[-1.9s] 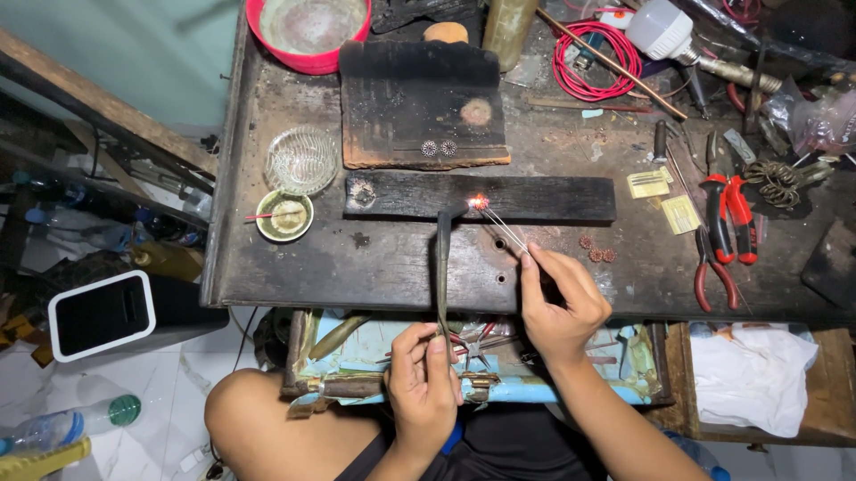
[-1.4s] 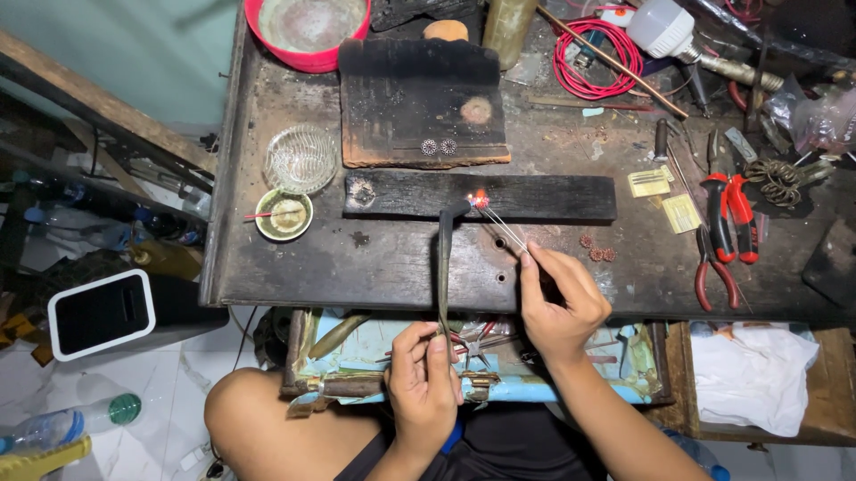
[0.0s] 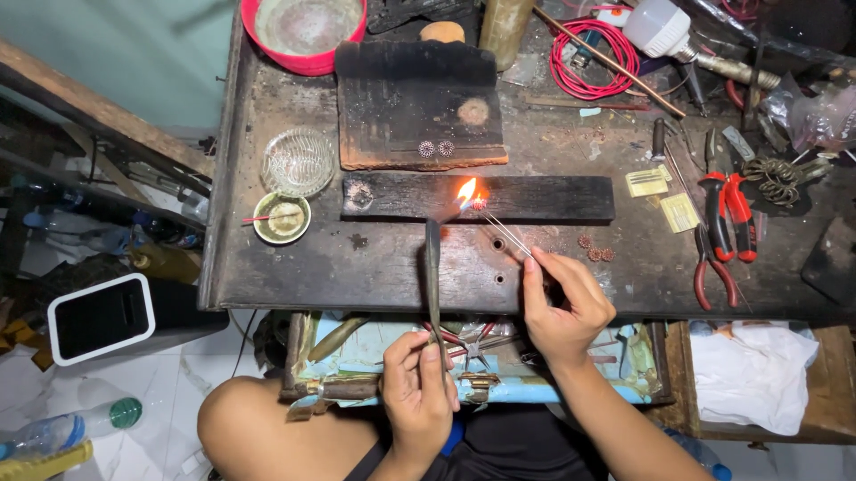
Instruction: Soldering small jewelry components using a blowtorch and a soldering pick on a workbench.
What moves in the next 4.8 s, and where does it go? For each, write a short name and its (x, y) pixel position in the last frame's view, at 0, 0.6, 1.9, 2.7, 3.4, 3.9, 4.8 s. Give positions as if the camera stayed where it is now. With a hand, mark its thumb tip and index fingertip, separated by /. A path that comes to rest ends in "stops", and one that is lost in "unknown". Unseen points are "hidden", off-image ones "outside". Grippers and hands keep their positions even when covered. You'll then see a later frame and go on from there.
metal tweezers: (518, 243) (518, 244) (465, 272) (434, 179) (442, 189) (513, 272) (557, 289)
small round filigree jewelry piece: (477, 204) (477, 204) (477, 204) (477, 204) (482, 195) (496, 202) (506, 223)
left hand: (431, 355)/(429, 340) (438, 351)/(438, 335) (469, 313)/(465, 289) (418, 178)/(422, 179) (421, 190)/(428, 189) (517, 266)/(510, 275) (563, 292)/(544, 299)
right hand: (535, 257)/(535, 252) (533, 257)/(535, 249) (485, 307)/(492, 307) (492, 315)/(495, 309) (496, 318)/(497, 310) (552, 316)/(550, 287) (599, 347)/(589, 318)

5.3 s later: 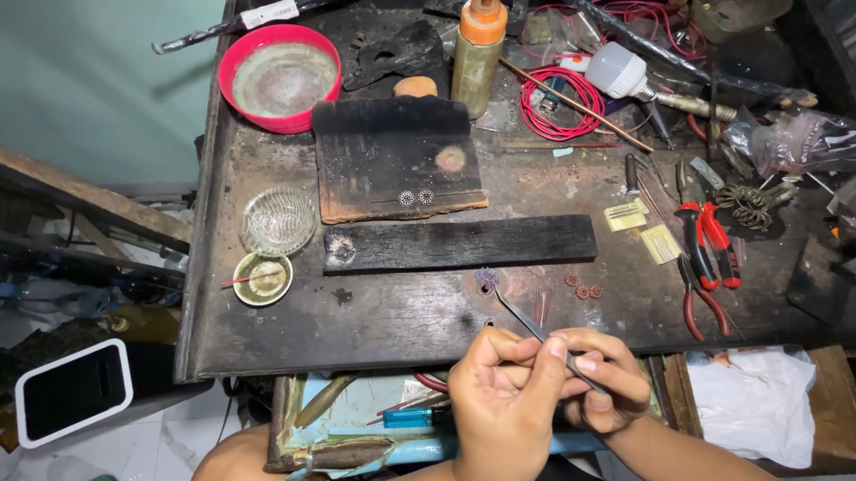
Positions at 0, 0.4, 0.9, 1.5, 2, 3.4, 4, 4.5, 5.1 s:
metal tweezers: (547, 339) (548, 341) (547, 341) (549, 342) (433, 267) (413, 243) stops
small round filigree jewelry piece: (486, 278) (485, 283) (483, 284) (483, 285) (472, 233) (458, 249) stops
left hand: (554, 345)/(535, 361) (557, 346)/(538, 360) (559, 345)/(540, 359) (559, 344)/(541, 360) (417, 285)/(428, 279) (394, 244)/(402, 244) (401, 242)/(411, 242) stops
right hand: (601, 393)/(588, 365) (606, 392)/(589, 366) (607, 390)/(590, 364) (607, 389)/(591, 366) (552, 349)/(558, 304) (537, 331)/(540, 307) stops

